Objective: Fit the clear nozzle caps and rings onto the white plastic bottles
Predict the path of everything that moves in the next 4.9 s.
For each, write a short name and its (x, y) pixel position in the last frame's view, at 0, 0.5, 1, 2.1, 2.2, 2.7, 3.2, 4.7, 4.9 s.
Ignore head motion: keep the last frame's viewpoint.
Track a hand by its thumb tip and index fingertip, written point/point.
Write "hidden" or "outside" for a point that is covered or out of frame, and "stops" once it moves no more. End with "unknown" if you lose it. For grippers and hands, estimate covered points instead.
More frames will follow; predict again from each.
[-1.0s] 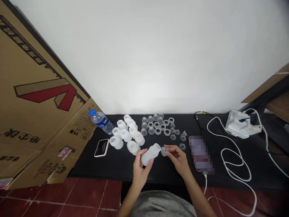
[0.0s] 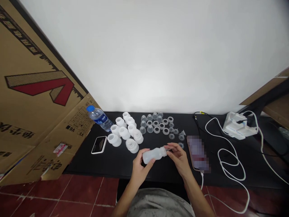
white plastic bottle: (153, 156) (155, 158) (153, 158) (155, 160) (156, 160) (157, 161) (160, 163) (130, 163) (130, 163)
clear ring with nozzle: (164, 151) (165, 154) (165, 153) (165, 155) (166, 155) (165, 154) (169, 159) (129, 158) (127, 159)
left hand: (153, 159)/(149, 151) (156, 163)/(151, 154) (155, 161)/(151, 153) (155, 164)/(153, 155) (155, 164)/(153, 156) (157, 166)/(158, 157) (157, 166)/(160, 157) (131, 167)/(128, 159) (130, 167)/(126, 159)
right hand: (168, 151)/(168, 145) (168, 151)/(170, 146) (170, 150)/(168, 151) (164, 158)/(163, 149) (163, 158)/(163, 150) (166, 158)/(163, 147) (168, 151)/(166, 147) (167, 148)/(165, 151) (160, 150)/(158, 145)

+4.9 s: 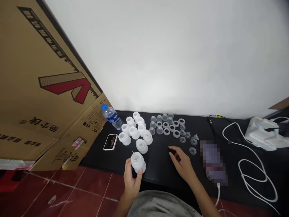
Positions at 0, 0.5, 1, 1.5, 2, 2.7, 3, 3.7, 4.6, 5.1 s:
white plastic bottle: (139, 163) (158, 161) (162, 162) (161, 157) (160, 159) (161, 156) (160, 157) (165, 160) (163, 160) (161, 166)
clear ring with nozzle: (136, 159) (160, 148) (165, 149) (164, 144) (169, 151) (172, 153) (170, 150) (173, 154) (172, 154) (169, 163)
clear dome cap: (159, 130) (160, 136) (168, 136) (165, 139) (173, 147) (176, 151) (175, 148) (177, 151) (177, 152) (172, 161)
left hand: (139, 167)/(136, 158) (157, 161)/(160, 156) (162, 162)/(163, 157) (158, 157)/(157, 148) (164, 165)/(160, 153) (159, 159)/(157, 150) (162, 162)/(157, 154) (164, 166)/(162, 155) (164, 166)/(162, 156) (163, 169)/(161, 156)
right hand: (171, 153)/(168, 148) (160, 139)/(156, 136) (172, 131)/(169, 130) (165, 138)/(164, 136) (173, 154)/(176, 143) (182, 151)/(180, 152) (182, 152)/(181, 158) (182, 151)/(180, 150) (184, 158)/(180, 149) (180, 158)/(176, 163)

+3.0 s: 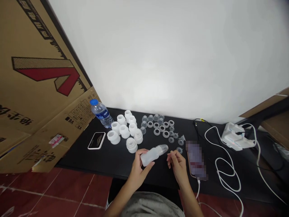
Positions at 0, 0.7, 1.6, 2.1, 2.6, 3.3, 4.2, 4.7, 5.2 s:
white plastic bottle: (150, 156) (154, 159) (152, 160) (150, 165) (118, 153) (117, 145) stops
clear ring with nozzle: (160, 150) (163, 153) (161, 154) (157, 162) (115, 151) (115, 142) stops
clear dome cap: (164, 148) (166, 151) (166, 152) (161, 160) (113, 149) (114, 141) stops
clear screw ring: (166, 134) (166, 134) (166, 134) (166, 134) (166, 134) (166, 134) (150, 160) (147, 155) (149, 155)
clear nozzle tip: (171, 139) (171, 139) (171, 139) (171, 139) (171, 139) (171, 139) (171, 140) (157, 154) (156, 152)
left hand: (151, 162)/(146, 154) (152, 166)/(151, 155) (153, 165)/(151, 156) (152, 169)/(150, 156) (124, 156)/(116, 155) (105, 154)/(102, 151) (152, 163)/(158, 156) (146, 155)/(146, 150) (147, 157)/(148, 151)
right hand: (170, 152)/(169, 158) (170, 151)/(168, 150) (172, 157)/(169, 149) (168, 157)/(164, 162) (169, 153)/(163, 156) (170, 152)/(164, 155) (170, 140)/(171, 136) (156, 155)/(156, 152) (158, 155)/(154, 148)

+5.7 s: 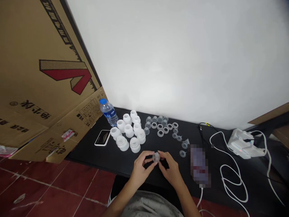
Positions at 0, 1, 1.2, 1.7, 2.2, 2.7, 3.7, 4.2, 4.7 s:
white plastic bottle: (116, 134) (116, 134) (116, 134) (116, 134) (116, 134) (116, 134) (116, 134) (111, 132) (142, 160)
clear screw ring: (156, 157) (156, 159) (158, 161) (157, 161) (158, 159) (158, 160) (165, 153) stops
clear nozzle tip: (157, 157) (157, 159) (159, 161) (157, 161) (159, 158) (159, 160) (165, 152) stops
left hand: (155, 162)/(154, 155) (157, 163)/(157, 155) (157, 165)/(158, 157) (158, 165)/(157, 159) (155, 162)/(158, 157) (155, 161)/(157, 159) (110, 149)/(109, 145) (112, 135)/(106, 130) (143, 162)/(140, 152)
right hand: (161, 161)/(158, 153) (156, 171)/(160, 146) (156, 172)/(156, 152) (157, 168)/(155, 154) (159, 164)/(157, 153) (160, 162)/(157, 155) (164, 155)/(165, 149) (165, 154)/(166, 150) (165, 152)/(164, 147)

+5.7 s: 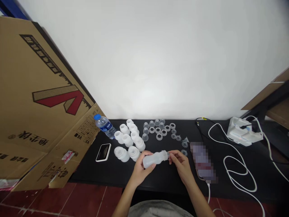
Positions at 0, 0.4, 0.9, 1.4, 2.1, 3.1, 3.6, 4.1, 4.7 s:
left hand: (155, 164)/(153, 155) (151, 157)/(150, 156) (150, 156)/(150, 160) (150, 156)/(150, 159) (151, 158)/(150, 157) (155, 164)/(153, 158) (156, 165)/(154, 157) (157, 166)/(154, 157) (158, 167)/(156, 158)
right hand: (170, 154)/(168, 154) (169, 157)/(167, 155) (169, 159)/(167, 158) (169, 158)/(168, 158) (168, 160)/(167, 157) (169, 157)/(170, 161) stops

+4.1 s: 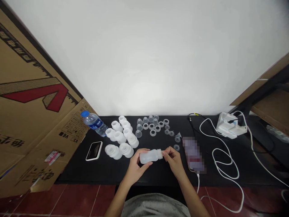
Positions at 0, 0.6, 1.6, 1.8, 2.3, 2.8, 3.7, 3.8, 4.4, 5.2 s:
white plastic bottle: (149, 157) (150, 157) (149, 158) (149, 158) (150, 162) (145, 158) (151, 139) (152, 133) (154, 140) (153, 139)
clear screw ring: (159, 154) (160, 154) (159, 154) (159, 154) (159, 154) (144, 148) (153, 132) (154, 127) (158, 131) (155, 128)
clear nozzle tip: (163, 153) (164, 153) (163, 152) (163, 152) (162, 152) (143, 143) (154, 130) (155, 123) (159, 127) (157, 123)
clear dome cap: (139, 134) (139, 134) (139, 134) (139, 134) (139, 134) (139, 134) hidden hidden (163, 124) (157, 123)
left hand: (151, 161)/(148, 153) (152, 163)/(149, 154) (149, 163)/(147, 154) (149, 162)/(148, 152) (151, 167)/(150, 157) (148, 161)/(141, 144) (154, 144)/(152, 129) (157, 136)/(153, 125) (156, 133)/(158, 130) (150, 134)/(153, 132)
right hand: (163, 151)/(165, 157) (163, 150)/(165, 156) (160, 156)/(157, 150) (159, 157)/(157, 152) (159, 158)/(158, 150) (150, 144)/(142, 137) (157, 142)/(153, 137) (157, 142)/(154, 139) (167, 118)/(166, 121) (149, 139)/(158, 120)

